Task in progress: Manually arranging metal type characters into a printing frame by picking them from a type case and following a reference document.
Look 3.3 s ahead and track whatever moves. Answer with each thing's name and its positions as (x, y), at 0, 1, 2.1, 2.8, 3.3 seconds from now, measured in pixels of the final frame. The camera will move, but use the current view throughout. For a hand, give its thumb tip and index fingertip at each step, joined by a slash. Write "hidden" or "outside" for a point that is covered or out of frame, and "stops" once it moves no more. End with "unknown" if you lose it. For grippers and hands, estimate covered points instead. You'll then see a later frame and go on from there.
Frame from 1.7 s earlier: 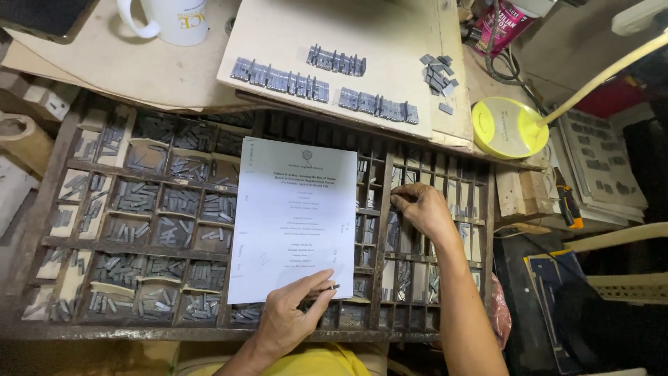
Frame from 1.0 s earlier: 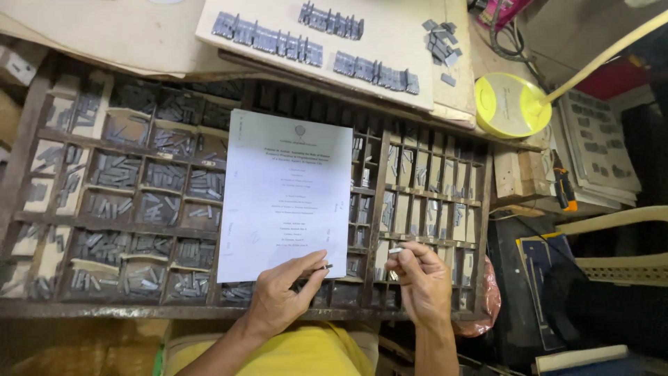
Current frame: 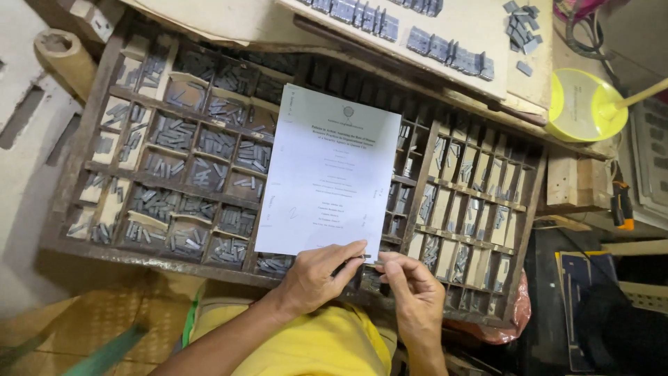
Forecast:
small silver metal type piece: (378, 262) (372, 271) (374, 274) (375, 276) (383, 287)
small bunch of dark metal type: (363, 257) (362, 269) (365, 274) (369, 276) hidden
left hand: (361, 263)/(365, 242) (363, 275)/(367, 257) (367, 279)/(372, 260) (367, 279)/(374, 265) (378, 280)/(370, 257)
right hand: (390, 265)/(384, 258) (380, 279)/(379, 266) (376, 283)/(382, 272) (376, 286)/(379, 273) (383, 298)/(391, 300)

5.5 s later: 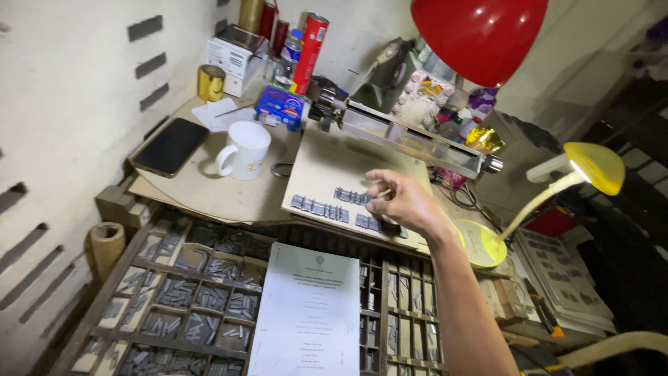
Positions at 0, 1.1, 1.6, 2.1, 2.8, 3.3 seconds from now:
right hand: (369, 214)/(367, 180) (404, 216)/(402, 206) (374, 206)/(371, 204) (376, 209)/(372, 180) (443, 308)/(441, 320) outside

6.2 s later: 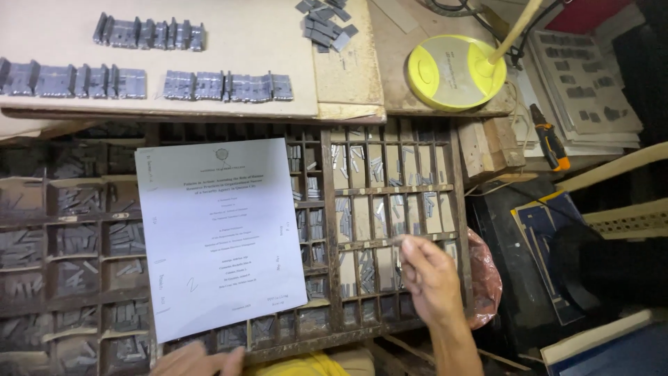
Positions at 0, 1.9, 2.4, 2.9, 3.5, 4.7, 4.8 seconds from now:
small silver metal type piece: (397, 241) hidden hidden (337, 279) (317, 323) (332, 273) (332, 274)
thin metal needle file: hidden outside hidden hidden (319, 309) (357, 288) (352, 281)
left hand: (259, 358)/outside outside outside unknown

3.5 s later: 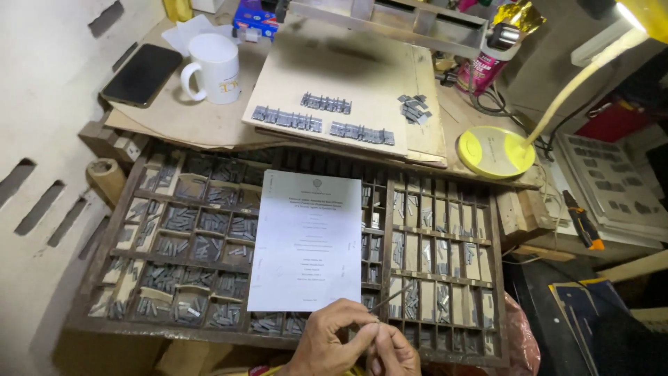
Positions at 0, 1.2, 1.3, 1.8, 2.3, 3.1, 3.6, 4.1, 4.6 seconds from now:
small silver metal type piece: (377, 323) (389, 291) (389, 292) (389, 291) (390, 290) hidden hidden hidden hidden
thin metal needle file: (388, 299) (406, 314) (402, 308) (392, 302) (394, 303) (438, 337) (426, 334) (428, 332) (429, 329)
left hand: (377, 326)/(380, 321) (386, 292)/(388, 289) (386, 292)/(388, 289) (386, 291)/(386, 290) (385, 291)/(385, 291) (384, 309)/(383, 309) (387, 305)/(387, 301) (386, 303)/(379, 305) (397, 323)/(417, 305)
right hand: (383, 328)/(369, 337) (407, 328)/(409, 311) (404, 323)/(404, 310) (395, 317)/(394, 306) (397, 318)/(396, 303) (442, 355)/(442, 346) (432, 349)/(426, 340) outside/(448, 363) (434, 346)/(433, 336)

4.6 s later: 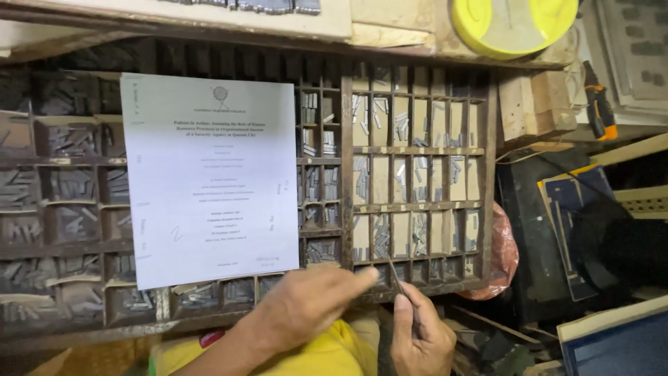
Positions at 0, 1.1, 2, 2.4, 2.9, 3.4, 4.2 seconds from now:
thin metal needle file: (397, 279) (361, 257) (349, 260) (351, 258) (351, 259) (352, 260) (349, 255)
left hand: (353, 289)/(376, 274) (339, 254)/(342, 247) (338, 254)/(342, 246) (335, 250)/(338, 253) (329, 252)/(337, 253) (331, 253)/(341, 246) (334, 254)/(339, 258)
right hand: (402, 298)/(402, 283) (363, 281)/(363, 262) (351, 278)/(351, 259) (353, 277)/(357, 259) (352, 279)/(357, 261) (352, 281)/(357, 262) (349, 274)/(353, 254)

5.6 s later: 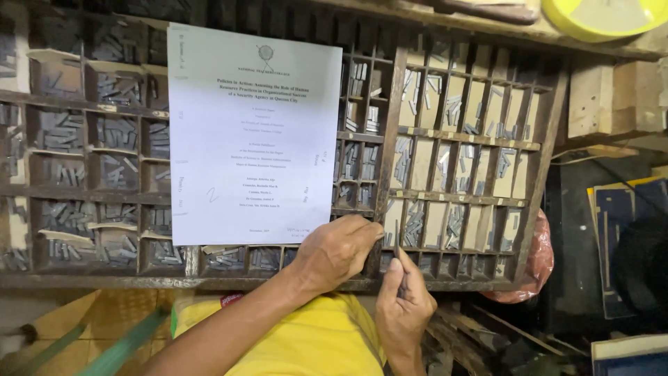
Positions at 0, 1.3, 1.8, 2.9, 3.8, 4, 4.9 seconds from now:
small silver metal type piece: hidden hidden hidden (385, 257) (384, 254) (383, 252) (379, 245)
thin metal needle file: (398, 243) (387, 237) (389, 259) (410, 264) (410, 263) (403, 261) (385, 253)
left hand: (378, 234)/(379, 231) (373, 234)/(381, 228) (372, 235)/(379, 230) (377, 259)/(389, 245) (377, 260)/(383, 244) (373, 255)/(381, 246) (367, 248)/(379, 241)
right hand: (395, 267)/(401, 249) (386, 256)/(392, 237) (387, 283)/(391, 262) (394, 269)/(390, 256) (392, 270)/(388, 254) (404, 271)/(388, 251) (392, 270)/(390, 255)

